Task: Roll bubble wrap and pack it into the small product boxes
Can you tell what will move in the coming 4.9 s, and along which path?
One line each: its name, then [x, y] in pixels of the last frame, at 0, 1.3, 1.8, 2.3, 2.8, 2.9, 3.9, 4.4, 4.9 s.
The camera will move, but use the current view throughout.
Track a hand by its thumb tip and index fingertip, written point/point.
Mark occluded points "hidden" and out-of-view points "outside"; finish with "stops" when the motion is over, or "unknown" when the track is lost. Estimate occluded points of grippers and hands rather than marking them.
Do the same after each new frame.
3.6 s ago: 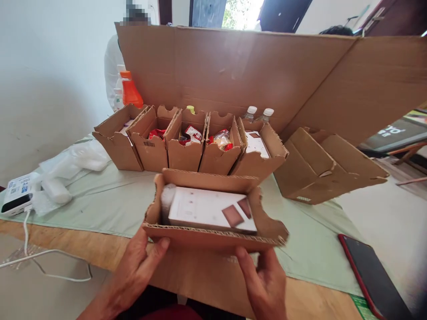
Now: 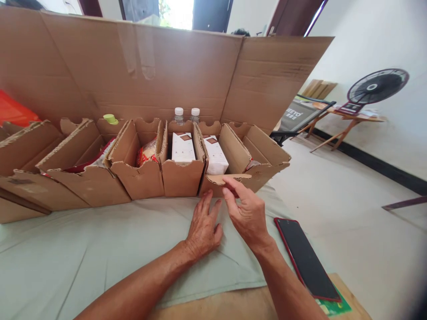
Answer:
cardboard box with white carton: [223, 163] [214, 139] stops
cardboard box with white carton: [183, 159] [180, 158] [197, 194] [229, 261] [192, 201] [194, 199] [188, 196] stops
left hand: [216, 226]/[221, 201] [214, 242]/[222, 216] [137, 288]/[149, 256] [160, 281]/[159, 228] [150, 245]/[145, 210] [152, 247]/[147, 211] outside outside outside
right hand: [227, 188]/[220, 178] [187, 173]/[182, 159] unknown

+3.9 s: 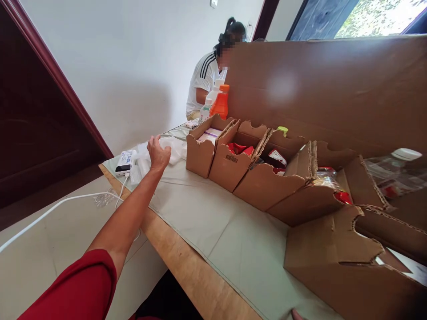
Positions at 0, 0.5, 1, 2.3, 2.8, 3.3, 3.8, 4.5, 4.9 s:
bubble wrap strip: [152, 148] [160, 138] [224, 243] outside outside outside outside outside outside
left hand: [167, 148]/[162, 134] [166, 133]/[165, 131] [212, 230]/[215, 227] [236, 300]/[250, 294] [250, 297]/[261, 302] [230, 253]/[226, 250] [238, 250]/[245, 243] [230, 263]/[233, 241] [227, 259]/[228, 262]

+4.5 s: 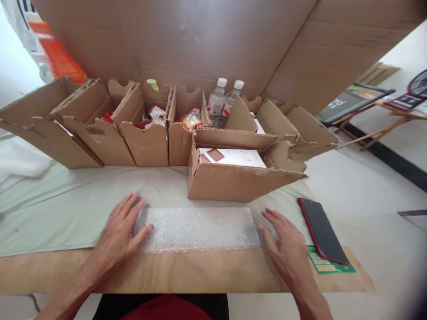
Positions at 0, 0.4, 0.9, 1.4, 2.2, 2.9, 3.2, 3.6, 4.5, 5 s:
bubble wrap strip: [198, 229] [198, 238] [170, 248] [167, 232] [162, 210] [162, 213] [161, 216] [163, 221] [160, 238] [194, 234]
left hand: [147, 223]/[146, 203] [138, 224]/[142, 224] [135, 176]/[151, 169] [120, 297]/[144, 240] [146, 245]/[148, 222] [148, 248]/[154, 233] [149, 232]/[156, 220] [150, 243]/[157, 225] [155, 246]/[162, 230] [168, 246]/[173, 224]
right hand: [260, 225]/[259, 216] [250, 227]/[249, 228] [201, 288]/[198, 252] unknown

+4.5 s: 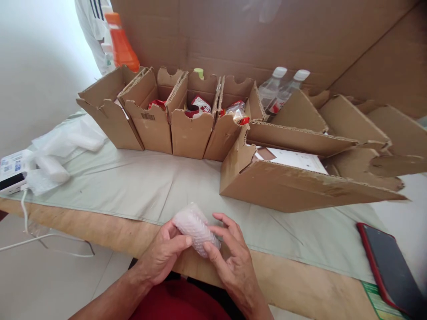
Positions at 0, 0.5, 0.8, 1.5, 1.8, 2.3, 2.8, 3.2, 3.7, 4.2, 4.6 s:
cardboard box with white carton: [300, 171] [300, 171] [300, 171] [300, 171] [300, 171] [310, 178] [231, 166] [257, 207] [345, 206] [334, 198] [326, 182]
bubble wrap strip: [196, 229] [229, 234] [425, 160] [339, 169] [382, 209] stops
left hand: [194, 236]/[198, 222] [205, 239]/[206, 219] [207, 236]/[212, 229] [207, 240]/[218, 236] [207, 239]/[217, 236] [250, 196]/[239, 159] [182, 201]/[169, 171] [194, 223]/[192, 195] [238, 205]/[243, 180] [235, 191]/[234, 172] [263, 216]/[255, 183]
right hand: [207, 242]/[207, 227] [261, 248]/[252, 237] outside [337, 163]/[321, 168] outside/[408, 160] [328, 206]/[330, 196] [274, 211]/[273, 195] [285, 254]/[287, 235] [356, 245]/[346, 224] [333, 230]/[329, 221] [308, 226]/[304, 222]

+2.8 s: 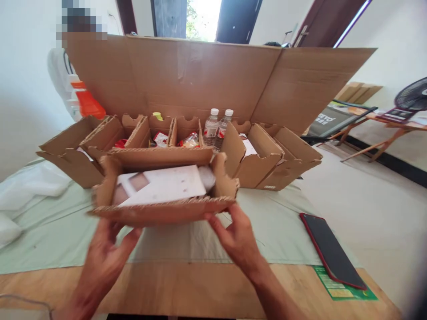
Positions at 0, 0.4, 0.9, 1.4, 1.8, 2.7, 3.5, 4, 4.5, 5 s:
cardboard box with white carton: [167, 188] [195, 217] [253, 202] [251, 197] [245, 187] [226, 167] [215, 151] stops
cardboard box with snack bag: [187, 136] [187, 136] [187, 136] [187, 136] [187, 136] [187, 136] [187, 136] [187, 136] [188, 154] [238, 211]
left hand: [141, 226]/[130, 201] [159, 246]/[156, 219] [199, 219]/[201, 196] [198, 207]/[195, 190] [220, 225]/[213, 196] [215, 207]/[207, 188] [215, 219]/[216, 198] [184, 226]/[189, 213] [168, 237]/[174, 227] [155, 227]/[154, 209]
right hand: [214, 217]/[214, 204] [235, 253]/[237, 236] [281, 231]/[275, 216] [271, 223]/[270, 216] [257, 225]/[257, 222] [233, 200]/[240, 206] [218, 182]/[217, 179] [194, 175]/[193, 181] [184, 165]/[178, 167] [309, 254]/[300, 232]

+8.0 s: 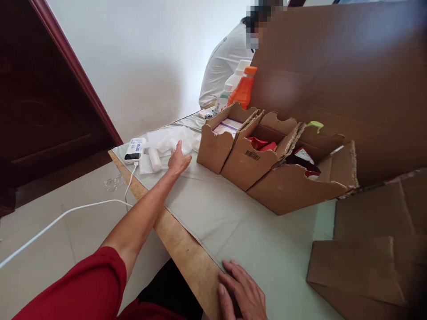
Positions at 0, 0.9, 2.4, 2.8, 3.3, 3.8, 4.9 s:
bubble wrap strip: [185, 143] [182, 146] outside outside outside outside outside
left hand: [189, 157]/[181, 142] [186, 149]/[180, 148] [263, 303]/[266, 269] [251, 275]/[252, 264] [251, 259]/[251, 262] [236, 248]/[231, 239] [275, 274]/[268, 268]
right hand: [223, 285]/[218, 273] [223, 288]/[217, 276] outside outside outside outside outside

